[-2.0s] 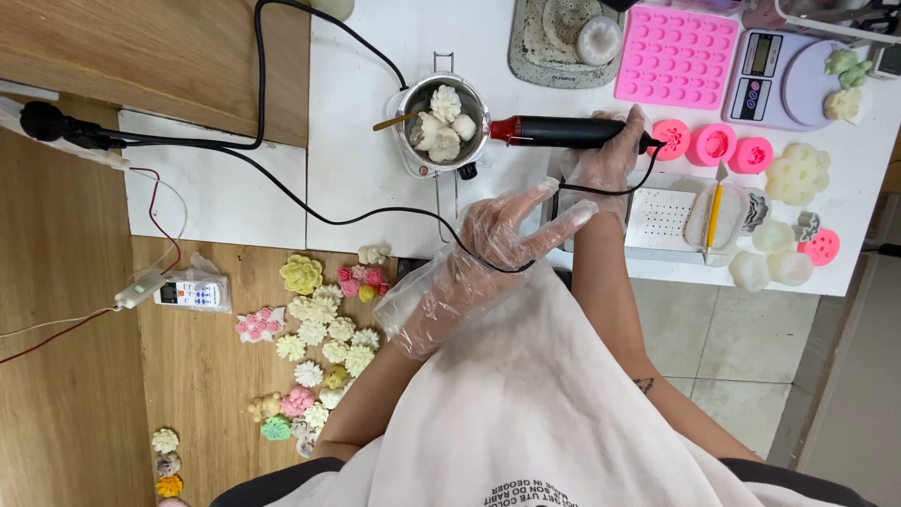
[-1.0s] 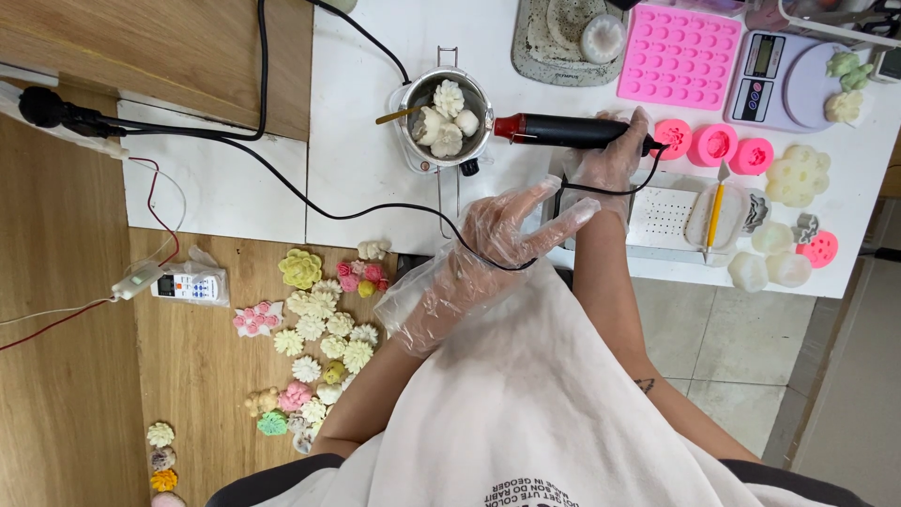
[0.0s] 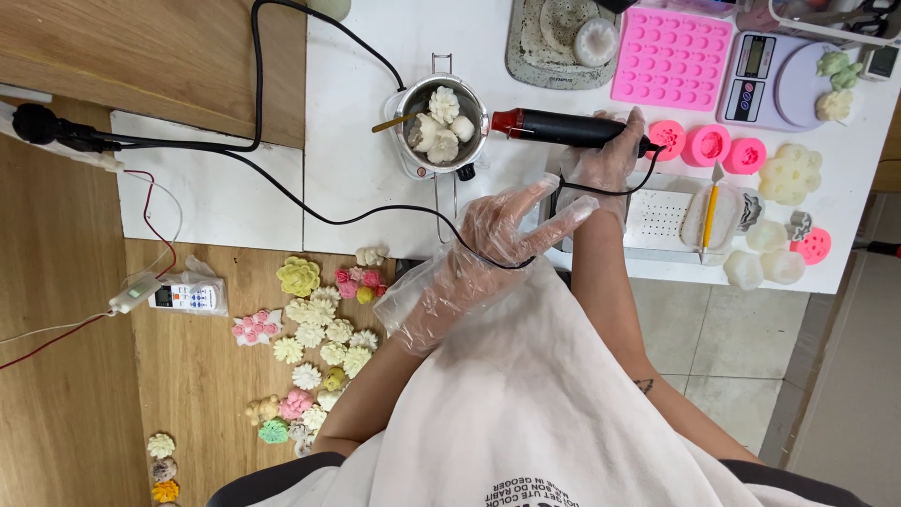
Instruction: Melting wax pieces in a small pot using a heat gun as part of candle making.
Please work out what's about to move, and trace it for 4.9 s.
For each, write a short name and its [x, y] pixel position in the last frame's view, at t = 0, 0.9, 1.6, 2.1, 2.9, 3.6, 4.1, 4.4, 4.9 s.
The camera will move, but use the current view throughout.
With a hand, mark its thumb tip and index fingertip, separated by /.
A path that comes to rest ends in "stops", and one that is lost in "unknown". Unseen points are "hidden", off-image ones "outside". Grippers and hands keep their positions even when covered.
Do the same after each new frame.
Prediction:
black heat gun with red nozzle: [570, 130] [574, 120] [587, 106] [590, 90] [589, 100] [596, 108] stops
left hand: [536, 223]/[582, 212] [525, 216]/[581, 208] [535, 210]/[576, 203] [524, 215]/[576, 196] [526, 209]/[577, 195] [527, 212]/[582, 196] stops
right hand: [643, 112]/[617, 118] [648, 96]/[630, 106] [667, 68]/[640, 83] [663, 42]/[641, 57] [664, 49]/[649, 67] [673, 63]/[649, 79] [677, 67]/[657, 84] [668, 67]/[645, 86] [667, 71]/[650, 91]

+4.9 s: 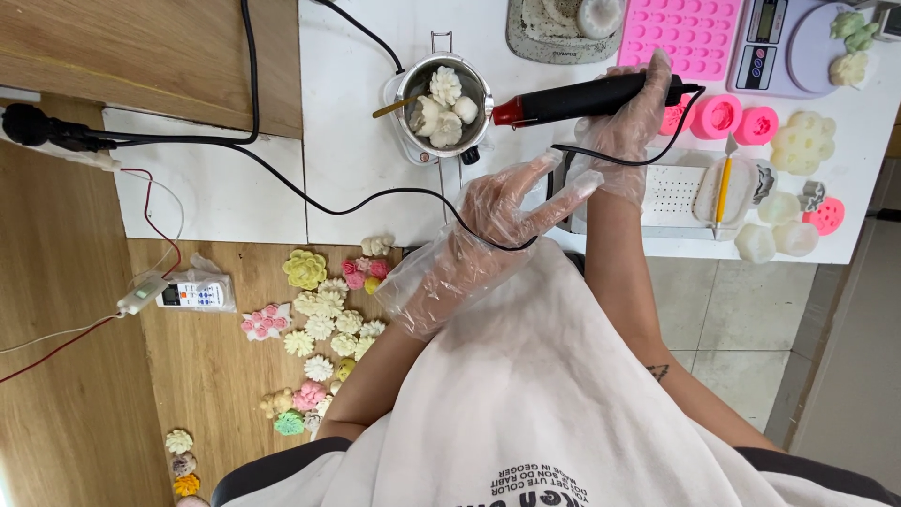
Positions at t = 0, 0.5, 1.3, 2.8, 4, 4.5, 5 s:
black heat gun with red nozzle: [587, 99] [591, 95] [589, 88] outside outside outside outside
left hand: [528, 200]/[583, 191] [522, 206]/[587, 190] [530, 202]/[579, 195] [475, 256]/[516, 254] [468, 266]/[494, 263] [453, 269]/[492, 276] [451, 274]/[473, 286]
right hand: [664, 52]/[646, 73] [673, 53]/[650, 73] [675, 46]/[646, 64] outside outside outside outside

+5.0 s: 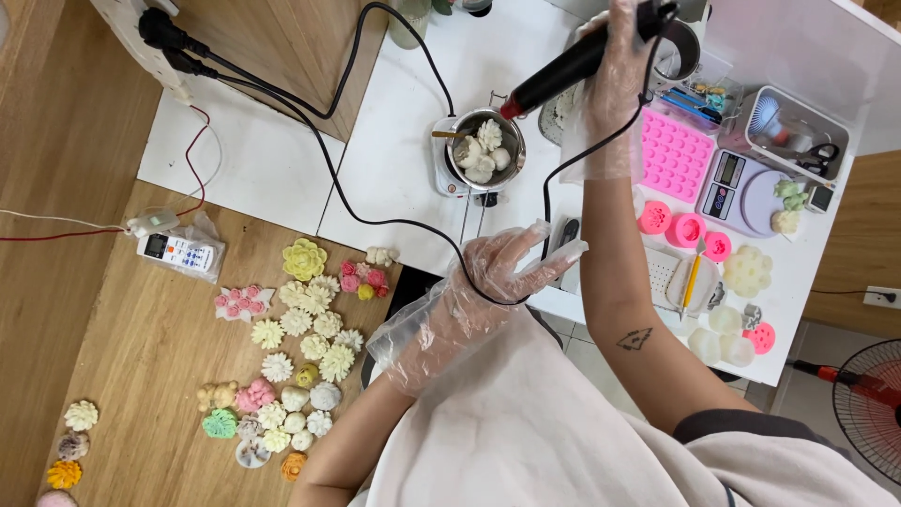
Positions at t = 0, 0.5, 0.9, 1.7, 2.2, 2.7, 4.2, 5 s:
black heat gun with red nozzle: [579, 61] [535, 54] [499, 59] [568, 95] [549, 87] [552, 86] [547, 86] [551, 92]
right hand: [627, 5]/outside outside/[558, 7] [513, 10]/[505, 26] [569, 58]/[589, 49] [537, 53]/[557, 42] [540, 50]/[561, 45] [534, 51]/[552, 43] [539, 56]/[560, 48]

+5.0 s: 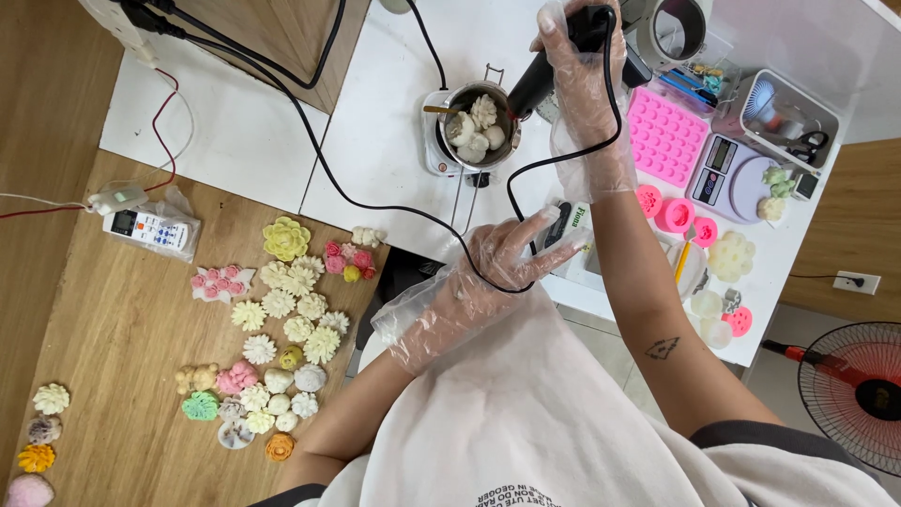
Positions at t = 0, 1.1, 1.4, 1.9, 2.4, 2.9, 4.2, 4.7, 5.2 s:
black heat gun with red nozzle: [552, 65] [553, 65] [548, 60] [545, 63] [547, 63] [546, 63] [547, 76] [547, 83] [548, 83]
right hand: [541, 24]/[564, 17] [541, 25]/[561, 21] [536, 25]/[554, 9] [533, 26]/[550, 12] [536, 29]/[554, 14] [534, 30]/[553, 17] [536, 42]/[542, 36] [532, 44]/[537, 49] [532, 45]/[540, 46]

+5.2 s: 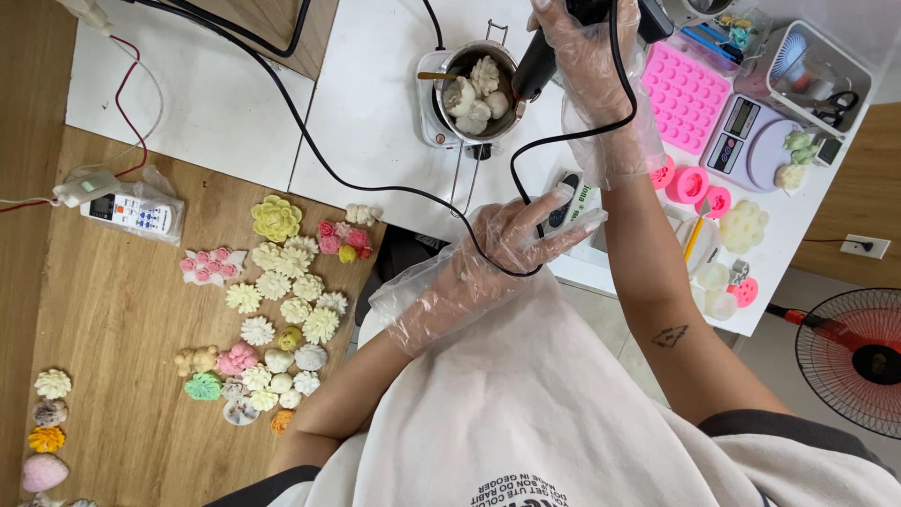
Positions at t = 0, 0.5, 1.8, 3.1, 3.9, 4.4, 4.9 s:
black heat gun with red nozzle: [552, 44] [550, 45] [556, 56] [563, 61] stops
right hand: outside outside/[536, 6] [543, 11]/[550, 15] [563, 15]/[574, 10] [556, 14]/[571, 4] [550, 15]/[566, 8] [552, 18]/[562, 16]

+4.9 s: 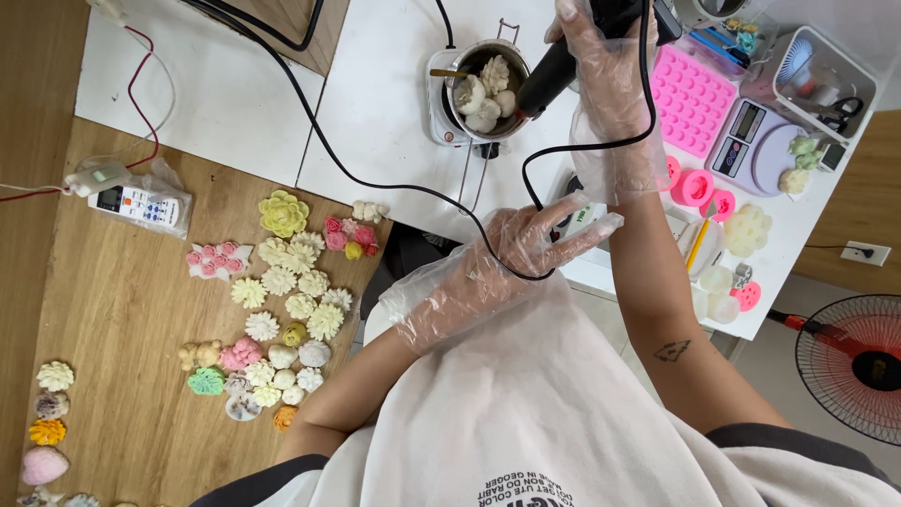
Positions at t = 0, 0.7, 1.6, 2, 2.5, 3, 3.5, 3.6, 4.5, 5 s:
left hand: [527, 216]/[608, 218] [546, 223]/[608, 218] [541, 256]/[598, 232] [538, 253]/[600, 232] [543, 248]/[609, 232] stops
right hand: [562, 8]/[572, 7] [551, 19]/[572, 7] [562, 23]/[585, 16] [574, 18]/[598, 10] [576, 13]/[600, 9] [560, 21]/[584, 9] [549, 21]/[574, 8] [548, 20]/[574, 9] [561, 15]/[585, 6] [565, 16]/[593, 4]

